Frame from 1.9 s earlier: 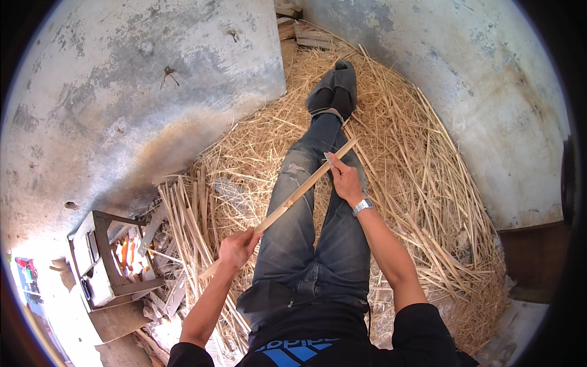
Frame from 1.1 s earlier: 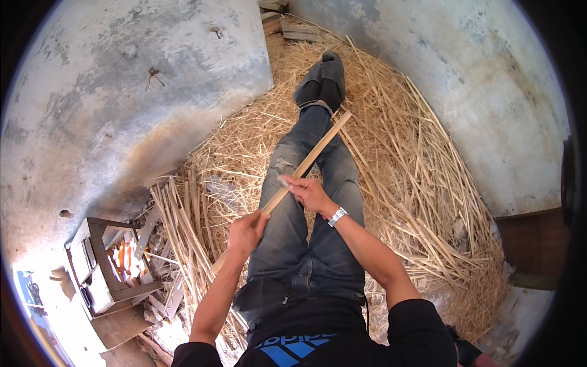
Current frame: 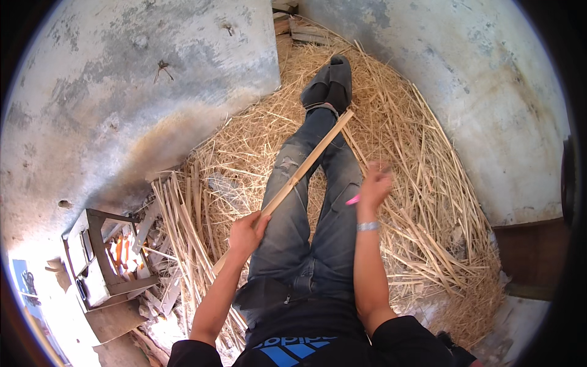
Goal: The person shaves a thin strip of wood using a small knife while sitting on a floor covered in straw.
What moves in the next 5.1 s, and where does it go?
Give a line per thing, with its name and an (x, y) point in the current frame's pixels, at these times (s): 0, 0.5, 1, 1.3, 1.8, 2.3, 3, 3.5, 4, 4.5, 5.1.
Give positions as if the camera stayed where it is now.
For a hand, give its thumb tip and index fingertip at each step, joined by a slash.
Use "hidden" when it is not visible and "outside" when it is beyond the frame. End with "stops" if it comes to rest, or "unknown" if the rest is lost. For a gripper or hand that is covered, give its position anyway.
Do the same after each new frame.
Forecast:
long flat bamboo strip: (287, 188) (286, 191) (285, 199) (270, 215) (255, 238) (262, 226) (266, 225) (264, 224) (266, 222) (265, 222) (276, 205)
small knife with pink handle: (363, 193) (315, 186) (315, 184) (315, 182) (368, 163) (341, 159) (333, 168) (372, 165) (352, 158) (347, 156) (314, 171)
left hand: (267, 217)/(260, 213) (265, 223)/(257, 218) (263, 231)/(253, 225) (243, 252)/(234, 247) (229, 276)/(220, 272) (235, 261)/(227, 256) (239, 260)/(231, 253) (234, 260)/(228, 253) (236, 256)/(229, 249) (235, 255)/(229, 249) (248, 240)/(242, 234)
right hand: (374, 162)/(372, 167) (304, 176)/(309, 188) (299, 180)/(313, 191) (300, 177)/(316, 184) (360, 147)/(361, 163) (337, 152)/(340, 166) (326, 160)/(333, 177) (365, 147)/(366, 166) (342, 146)/(344, 147) (344, 150)/(344, 137) (310, 168)/(305, 157)

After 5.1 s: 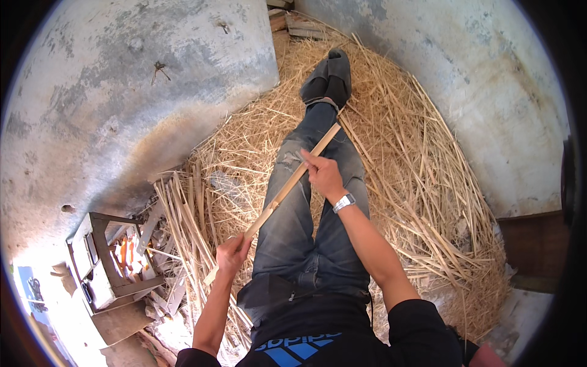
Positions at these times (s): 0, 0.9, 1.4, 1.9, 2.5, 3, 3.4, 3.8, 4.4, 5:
long flat bamboo strip: (275, 203) (292, 188) (289, 185) (276, 209) (267, 216) (271, 211) (281, 203) (289, 196) (290, 194) (287, 198)
small knife with pink handle: (312, 166) (323, 188) (314, 195) (384, 168) (353, 157) (334, 167) (292, 195) (327, 206) (405, 171) (358, 134)
left hand: (249, 239)/(243, 233) (270, 218)/(263, 215) (270, 216)/(261, 216) (246, 235)/(241, 232) (238, 242)/(237, 233) (240, 241)/(240, 232) (253, 235)/(252, 233) (263, 228)/(261, 229) stops
right hand: (307, 164)/(302, 153) (306, 179)/(311, 177) (300, 189)/(307, 192) (382, 157)/(388, 144) (353, 153)/(354, 139) (334, 163)/(331, 149) (289, 191)/(282, 180) (319, 183)/(314, 169) (400, 168)/(405, 155) (359, 129)/(358, 115)

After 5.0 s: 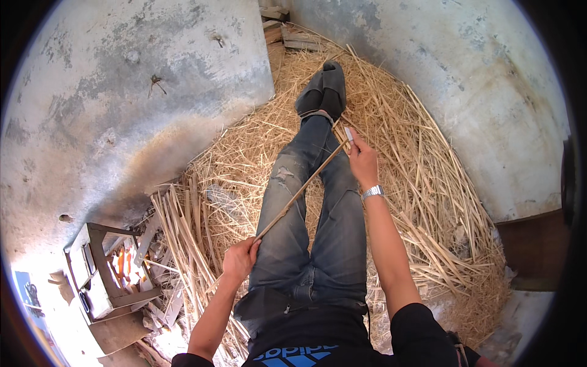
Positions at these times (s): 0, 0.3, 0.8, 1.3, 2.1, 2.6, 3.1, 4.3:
long flat bamboo strip: (283, 212) (282, 211) (285, 205) (284, 204) (283, 205) (268, 224) (271, 222) (291, 202)
small knife with pink handle: (353, 147) (321, 168) (306, 197) (321, 180) (326, 172) (338, 155) (327, 166) (315, 200)
left hand: (258, 242)/(257, 241) (259, 242)/(254, 245) (261, 239)/(259, 241) (260, 238)/(257, 240) (260, 237)/(252, 244) (244, 254)/(237, 257) (248, 252)/(239, 258) (267, 233)/(257, 239)
right hand: (353, 143)/(353, 128) (319, 167)/(313, 153) (297, 198)/(296, 181) (304, 174)/(330, 153) (323, 169)/(328, 151) (337, 152)/(335, 139) (325, 162)/(322, 150) (300, 199)/(305, 197)

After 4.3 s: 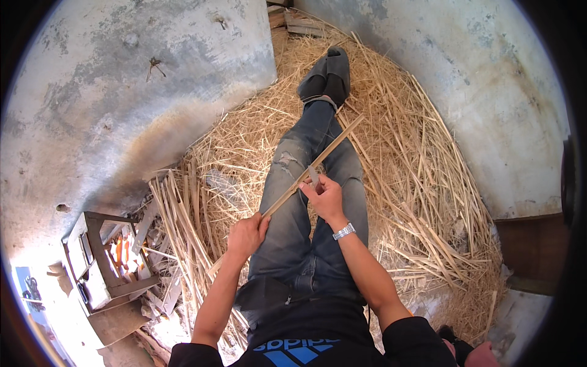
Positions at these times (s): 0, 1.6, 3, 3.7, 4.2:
long flat bamboo strip: (293, 187) (290, 188) (118, 160) (292, 174) (304, 183)
small knife with pink handle: (318, 186) (312, 184) (339, 188) (355, 186) (355, 170)
left hand: (269, 219)/(258, 225) (269, 219)/(259, 225) (162, 155)/(174, 145) (257, 212)/(256, 200) (264, 217)/(263, 222)
right hand: (304, 185)/(308, 183) (297, 182)/(300, 182) (323, 170)/(321, 168) (348, 153)/(345, 160) (351, 147)/(346, 148)

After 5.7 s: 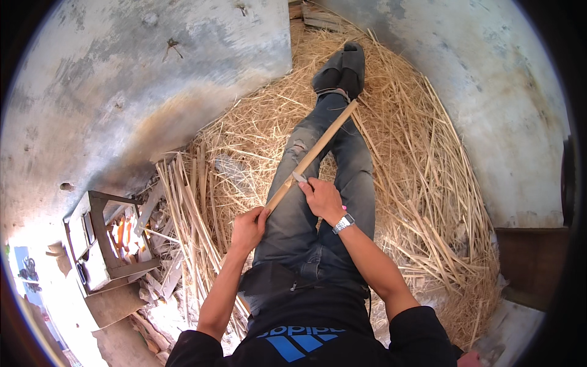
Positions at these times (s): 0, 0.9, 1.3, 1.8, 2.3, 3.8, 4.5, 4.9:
long flat bamboo strip: (286, 186) (246, 231) (253, 221) (256, 220) (268, 210) (286, 187) (296, 169) (304, 172)
small knife with pink handle: (311, 188) (369, 152) (324, 174) (353, 174) (359, 174) (440, 179) (353, 187) (417, 190)
left hand: (267, 210)/(266, 211) (216, 265)/(215, 267) (223, 251)/(220, 252) (241, 244)/(236, 236) (250, 235)/(246, 228) (270, 216)/(265, 208) (280, 199)/(271, 192) (288, 202)/(279, 194)
right hand: (302, 182)/(312, 192) (370, 133)/(364, 149) (306, 172)/(315, 171) (337, 160)/(336, 163) (342, 167)/(346, 161) (433, 158)/(439, 150) (332, 183)/(330, 183) (403, 175)/(409, 167)

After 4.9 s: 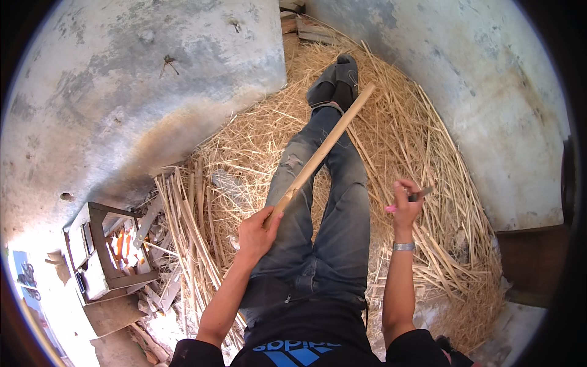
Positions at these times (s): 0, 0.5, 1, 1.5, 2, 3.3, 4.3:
long flat bamboo strip: (295, 186) (299, 190) (312, 195) (271, 207) (260, 221) (266, 221) (284, 192)
small knife with pink handle: (409, 199) (326, 205) (348, 202) (436, 188) (341, 165) (333, 160) (308, 204)
left hand: (280, 216)/(271, 209) (283, 219)/(275, 211) (291, 223)/(284, 215) (252, 237)/(247, 233) (241, 245)/(238, 232) (253, 241)/(250, 233) (273, 212)/(266, 206)
right hand: (395, 185)/(401, 176) (302, 207)/(305, 205) (326, 196)/(329, 199) (439, 166)/(448, 164) (337, 159)/(337, 143) (332, 155)/(328, 139) (299, 200)/(293, 186)

